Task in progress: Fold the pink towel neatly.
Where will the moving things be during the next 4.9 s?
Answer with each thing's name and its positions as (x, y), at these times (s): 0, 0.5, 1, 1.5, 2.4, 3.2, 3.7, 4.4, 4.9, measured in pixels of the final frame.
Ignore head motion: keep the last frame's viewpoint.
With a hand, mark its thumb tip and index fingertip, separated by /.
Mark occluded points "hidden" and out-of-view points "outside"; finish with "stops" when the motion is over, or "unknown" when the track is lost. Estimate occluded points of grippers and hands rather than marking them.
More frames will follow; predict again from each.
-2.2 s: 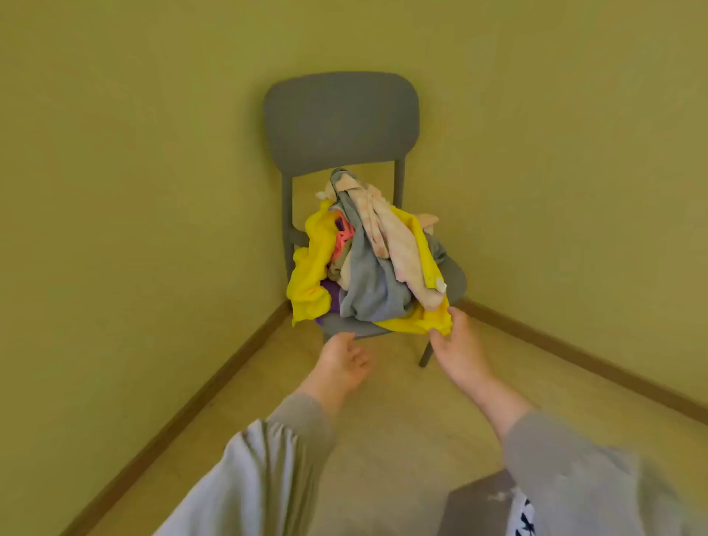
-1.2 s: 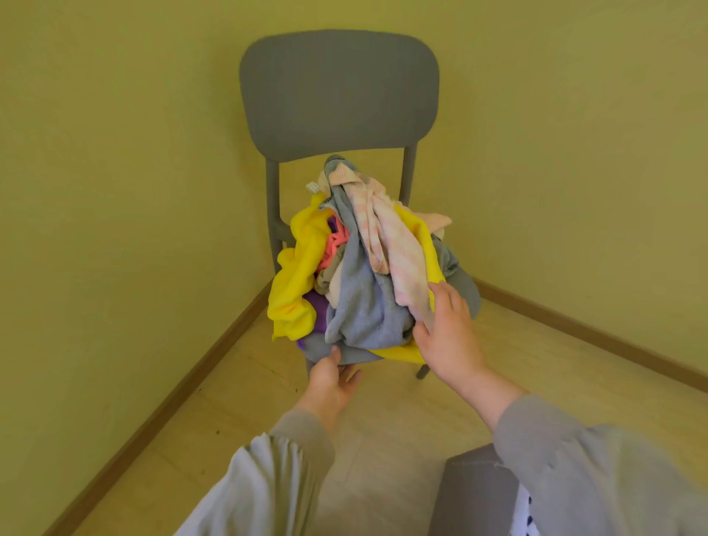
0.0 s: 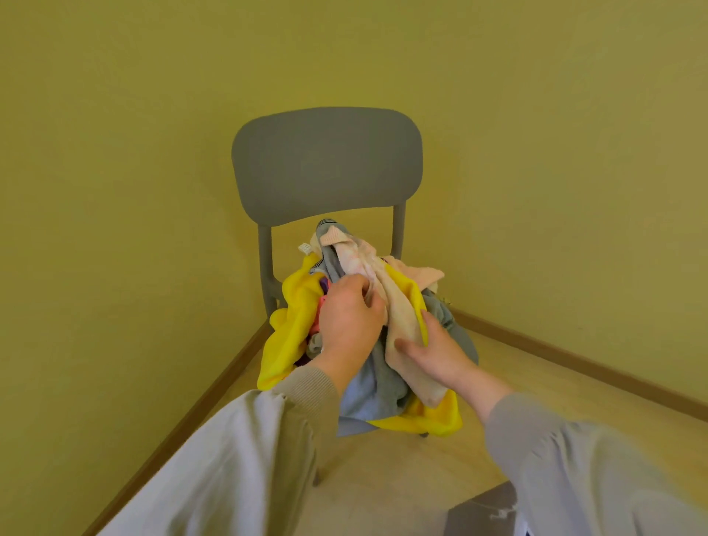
pink striped towel: (392, 309) (404, 302) (399, 311) (430, 309) (518, 346) outside outside outside outside
left hand: (373, 290)/(369, 302) (377, 214)/(385, 221) (403, 147)/(412, 144) (447, 109)/(474, 117) outside/(644, 12) outside outside unknown
right hand: (394, 338)/(421, 307) (403, 310)/(412, 291) (444, 198)/(436, 156) (494, 197)/(453, 156) (646, 203)/(658, 193) unknown

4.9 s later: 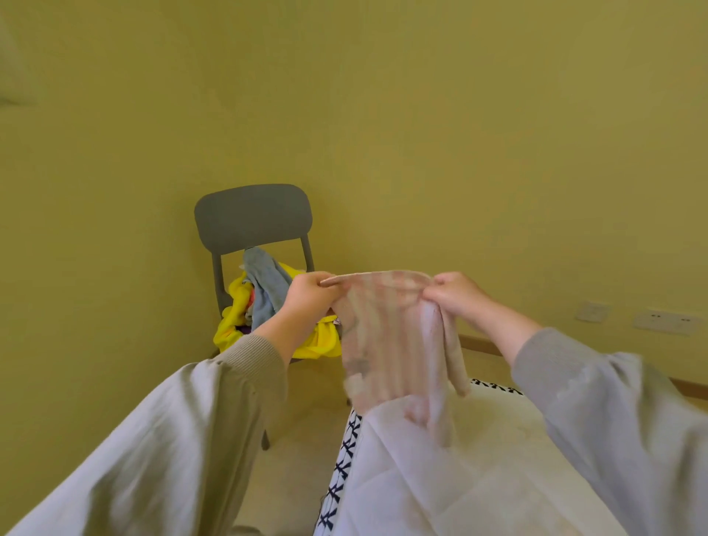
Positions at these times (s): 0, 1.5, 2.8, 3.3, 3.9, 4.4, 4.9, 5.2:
pink striped towel: (396, 343) (424, 338) (404, 429) (411, 460) (398, 465) (413, 438) (418, 418) (414, 417)
left hand: (345, 284)/(349, 288) (386, 326)/(367, 312) (355, 360)/(353, 362) (357, 467)/(352, 469) (363, 414)/(354, 401) (364, 386)/(363, 377) (360, 415)/(351, 395) (362, 412)/(351, 406)
right hand: (426, 297)/(427, 298) (459, 212)/(451, 224) (471, 360)/(466, 368) (478, 452)/(475, 464) (454, 417)/(437, 392) (474, 393)/(465, 386) (417, 427)/(420, 408) (412, 435)/(419, 410)

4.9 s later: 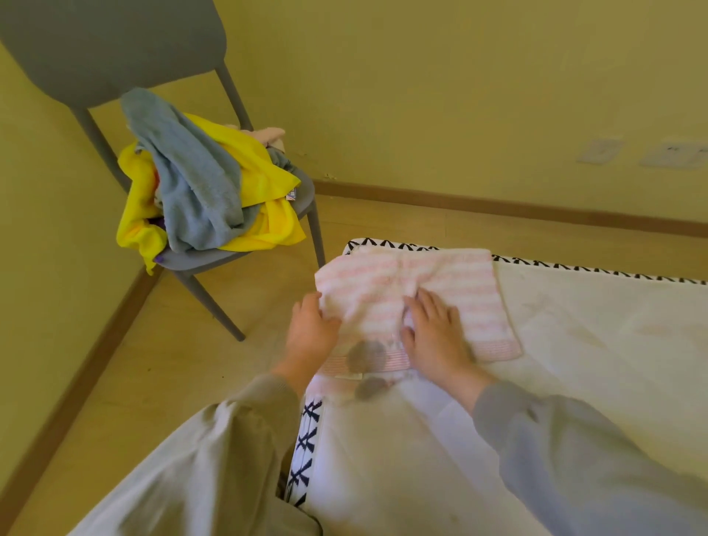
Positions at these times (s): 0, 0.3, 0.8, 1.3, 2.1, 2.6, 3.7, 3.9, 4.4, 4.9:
pink striped towel: (407, 312) (402, 312) (406, 311) (407, 307) (403, 325) (407, 321) (408, 321) (409, 319) (412, 323) (414, 325)
left hand: (334, 316)/(320, 292) (335, 313)/(322, 305) (348, 339)/(343, 317) (338, 356)/(344, 364) (367, 351)/(381, 322) (392, 318)/(384, 280) (396, 319)/(385, 284) (406, 335)/(398, 298) (400, 350)/(392, 310) (372, 295)/(365, 261)
right hand: (405, 321)/(407, 296) (401, 331)/(407, 299) (395, 355)/(402, 309) (428, 345)/(422, 347) (467, 346)/(465, 344) (478, 291)/(491, 280) (505, 295)/(505, 314) (506, 319)/(511, 335) (513, 333)/(523, 330) (408, 292)/(412, 263)

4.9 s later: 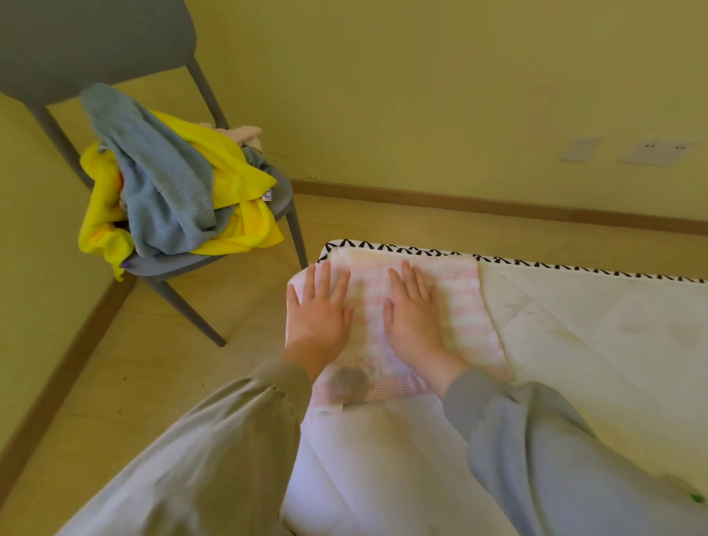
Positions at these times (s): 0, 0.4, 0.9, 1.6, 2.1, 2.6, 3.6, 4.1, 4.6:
pink striped towel: (393, 329) (391, 329) (398, 332) (395, 331) (391, 325) (358, 309) (345, 237) (375, 255) (370, 208)
left hand: (350, 299)/(343, 264) (351, 305)/(343, 274) (349, 306)/(340, 274) (347, 308)/(343, 273) (391, 247)/(378, 254) (376, 200)/(359, 218) (197, 50)/(170, 120) (211, 59)/(163, 122) (236, 47)/(230, 98)
right hand: (387, 295)/(391, 265) (395, 293)/(398, 264) (454, 268)/(479, 254) (441, 253)/(444, 253) (402, 228)/(417, 226) (411, 220)/(426, 237) (432, 131)/(444, 130) (472, 134)/(488, 110) (459, 106)/(482, 70)

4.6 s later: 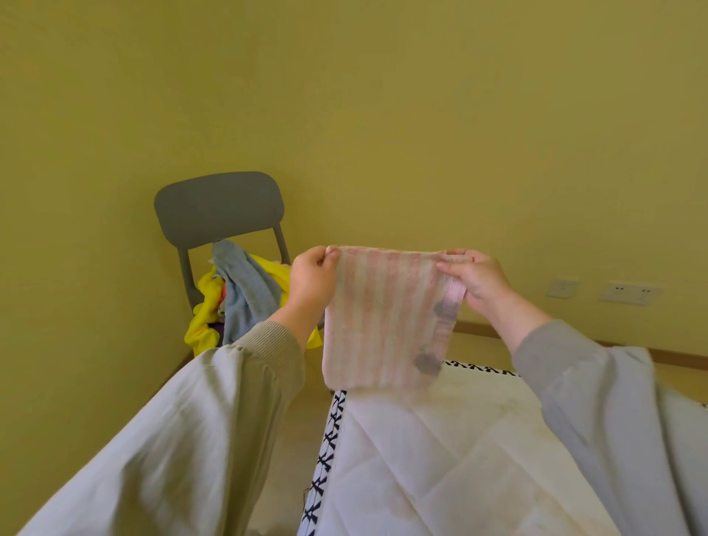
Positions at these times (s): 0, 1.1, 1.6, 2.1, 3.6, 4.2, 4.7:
pink striped towel: (387, 318) (395, 434) (396, 440) (395, 429) (400, 414) (395, 419) (392, 423)
left hand: (332, 248)/(329, 268) (352, 383)/(360, 389) (360, 348)/(338, 337) (370, 348)/(371, 345) (351, 396)/(352, 390) (347, 445)/(360, 445) (363, 399)/(369, 380)
right hand: (432, 271)/(441, 256) (423, 399)/(416, 398) (419, 388)/(414, 374) (398, 359)/(384, 329) (454, 406)/(441, 395) (461, 473)/(451, 450) (408, 397)/(407, 390)

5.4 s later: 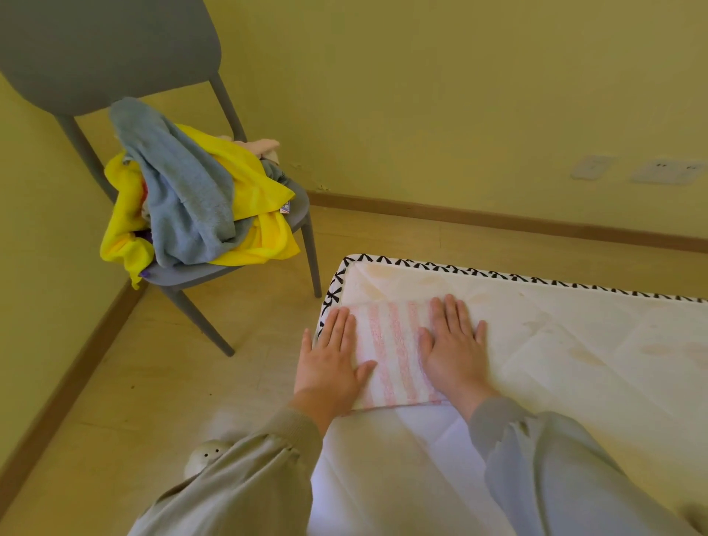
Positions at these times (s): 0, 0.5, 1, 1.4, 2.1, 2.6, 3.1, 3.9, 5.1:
pink striped towel: (393, 354) (393, 354) (405, 357) (431, 344) (424, 348) (404, 360) (398, 339) (403, 340) (398, 313)
left hand: (372, 354)/(349, 311) (383, 350)/(373, 309) (382, 348)/(359, 293) (381, 320)/(323, 280) (381, 336)/(390, 323) (361, 346)/(353, 352) (356, 328)/(357, 319) (334, 330)/(341, 329) (368, 323)/(366, 311)
right hand: (426, 327)/(437, 297) (397, 311)/(396, 287) (396, 320)/(397, 313) (426, 317)/(401, 304) (449, 305)/(435, 296) (440, 341)/(445, 341) (435, 328)/(429, 321) (450, 310)/(436, 314) (422, 288)/(402, 292)

